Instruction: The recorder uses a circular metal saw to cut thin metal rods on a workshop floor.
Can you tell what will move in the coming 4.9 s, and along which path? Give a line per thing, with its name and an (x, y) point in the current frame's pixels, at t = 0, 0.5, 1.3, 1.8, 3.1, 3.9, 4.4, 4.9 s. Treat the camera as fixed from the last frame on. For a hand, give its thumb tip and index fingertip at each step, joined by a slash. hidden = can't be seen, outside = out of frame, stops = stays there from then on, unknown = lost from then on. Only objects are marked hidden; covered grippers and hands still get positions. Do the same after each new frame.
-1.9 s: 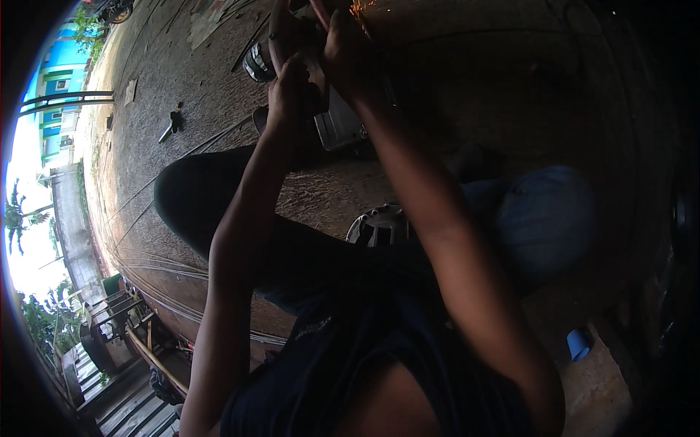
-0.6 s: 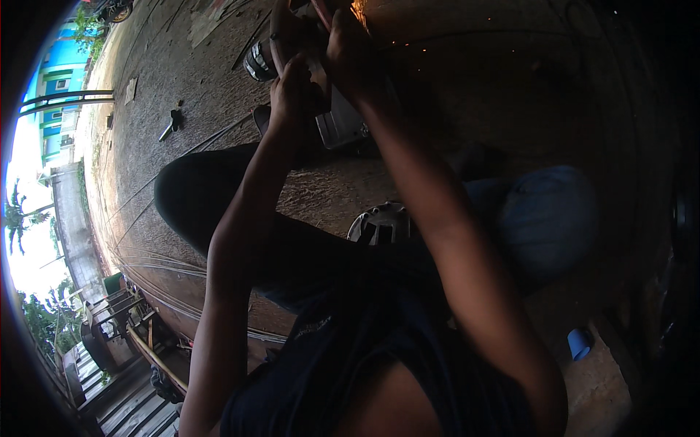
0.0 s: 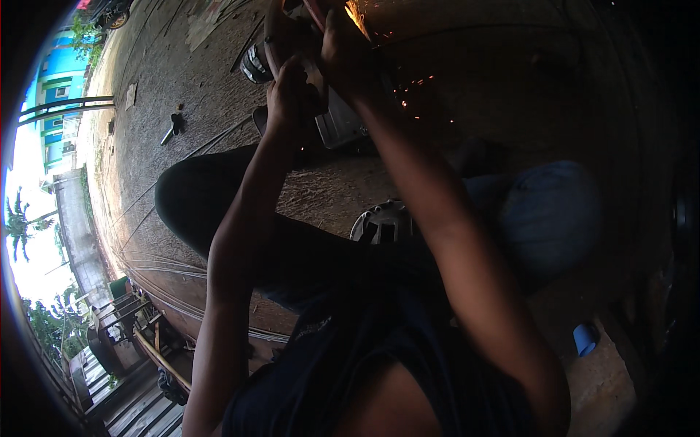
chop saw head with red blade guard: (313, 19) (325, 19) (277, 29) (315, 12) outside stops
shorter length of thin metal rod: (470, 25) (470, 25) (470, 25) (470, 25) (466, 6) outside stops
left hand: (314, 86)/(301, 62) (306, 71)/(312, 75) (258, 33)/(253, 12) (233, 6)/outside outside outside stops
right hand: (334, 29)/(338, 25) (333, 38)/(342, 30) outside unknown

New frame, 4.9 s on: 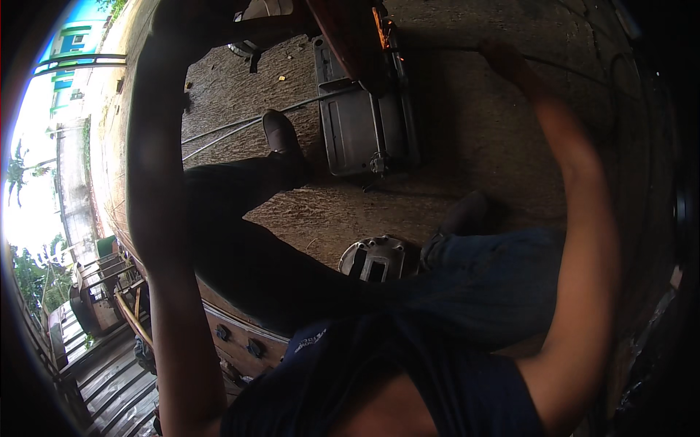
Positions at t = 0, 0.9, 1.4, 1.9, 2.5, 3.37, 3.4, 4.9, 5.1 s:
left hand: (286, 14)/outside (294, 12)/outside (308, 21)/outside (302, 16)/outside stops

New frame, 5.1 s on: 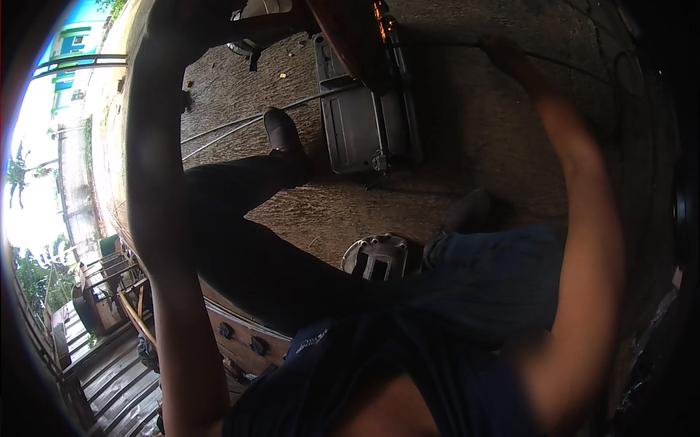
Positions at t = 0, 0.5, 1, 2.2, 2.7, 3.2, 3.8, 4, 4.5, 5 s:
chop saw head with red blade guard: (341, 31) (341, 31) (341, 27) outside outside outside outside outside outside outside
shorter length of thin metal rod: (514, 49) (514, 49) (523, 69) (550, 103) (548, 89) (538, 93) (558, 95) (554, 98) (562, 86) (588, 98)
left hand: (296, 11)/outside (300, 10)/outside (295, 5)/outside (252, 12)/outside (245, 22)/outside (235, 26)/outside (225, 23)/outside (222, 26)/outside (227, 32)/outside (252, 19)/outside
right hand: (485, 46)/(483, 42) (487, 48)/(483, 42) (499, 66)/(495, 60) (535, 113)/(529, 105) (523, 91)/(523, 90) (506, 102)/(517, 94) (569, 107)/(562, 87) (566, 101)/(560, 85) (578, 89)/(577, 81) (612, 112)/(611, 110)

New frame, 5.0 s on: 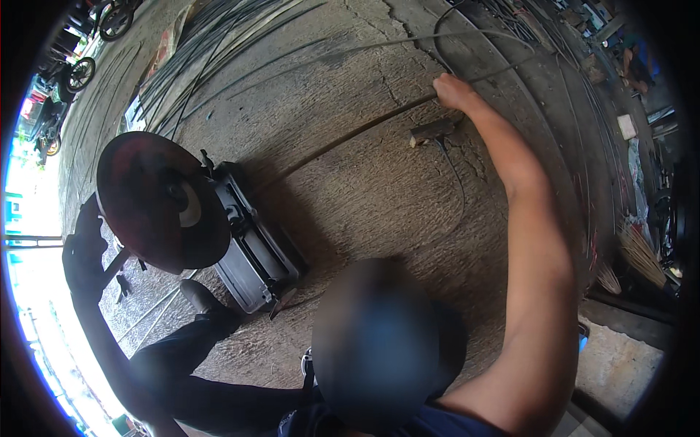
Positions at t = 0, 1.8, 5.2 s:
shorter length of thin metal rod: (421, 102) (519, 205) hidden
left hand: (120, 250)/(98, 205) (382, 26)/(361, 17) (86, 293)/(97, 283)
right hand: (445, 95)/(444, 94) (532, 232)/(532, 232) unknown

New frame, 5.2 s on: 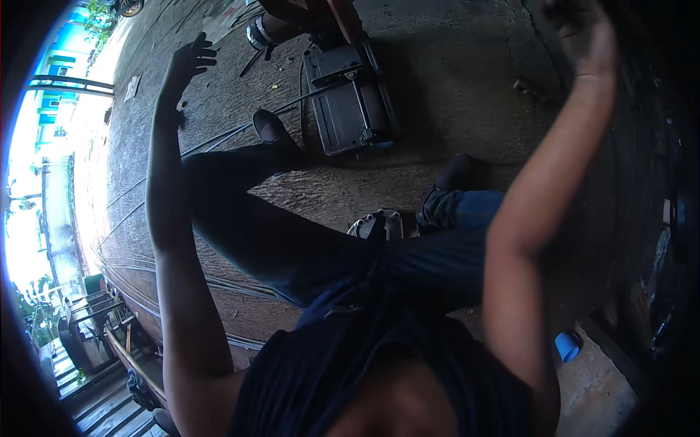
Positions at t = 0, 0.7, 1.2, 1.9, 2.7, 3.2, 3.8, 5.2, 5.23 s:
pair of long thin metal rods: (230, 133) (230, 133) (230, 133) (242, 128) (257, 124) (273, 120) (263, 122) (291, 113) (293, 112)
left hand: (199, 37)/(207, 45) outside outside (286, 109)/(283, 103) (278, 114)/(277, 107) (292, 109)/(291, 109) (267, 130)/(261, 116) (277, 117)/(275, 110) (277, 117)/(276, 110)

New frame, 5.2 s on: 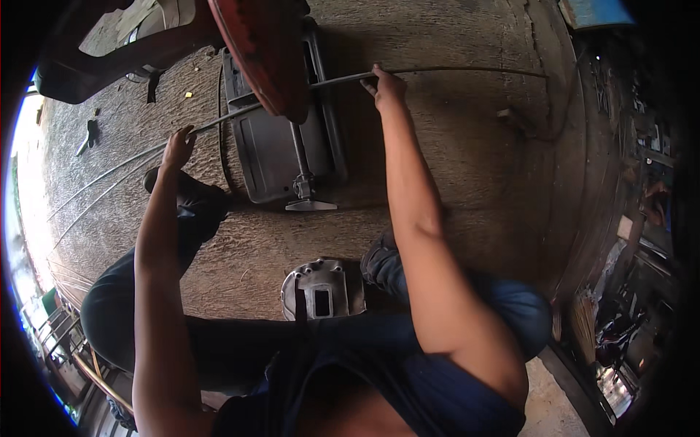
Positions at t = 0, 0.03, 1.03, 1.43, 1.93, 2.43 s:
pair of long thin metal rods: (213, 122) (216, 121) (205, 129) (201, 131) (210, 125) (215, 122)
left hand: (194, 136)/(192, 126) (195, 136)/(193, 125) (152, 151)/(144, 136) (172, 139)/(171, 131) (218, 140)/(218, 139) (197, 135)/(188, 123)
right hand: (379, 63)/(379, 65) (379, 64)/(379, 64) (455, 63)/(442, 62) (477, 67)/(465, 64) (419, 66)/(413, 64) (407, 63)/(402, 66)

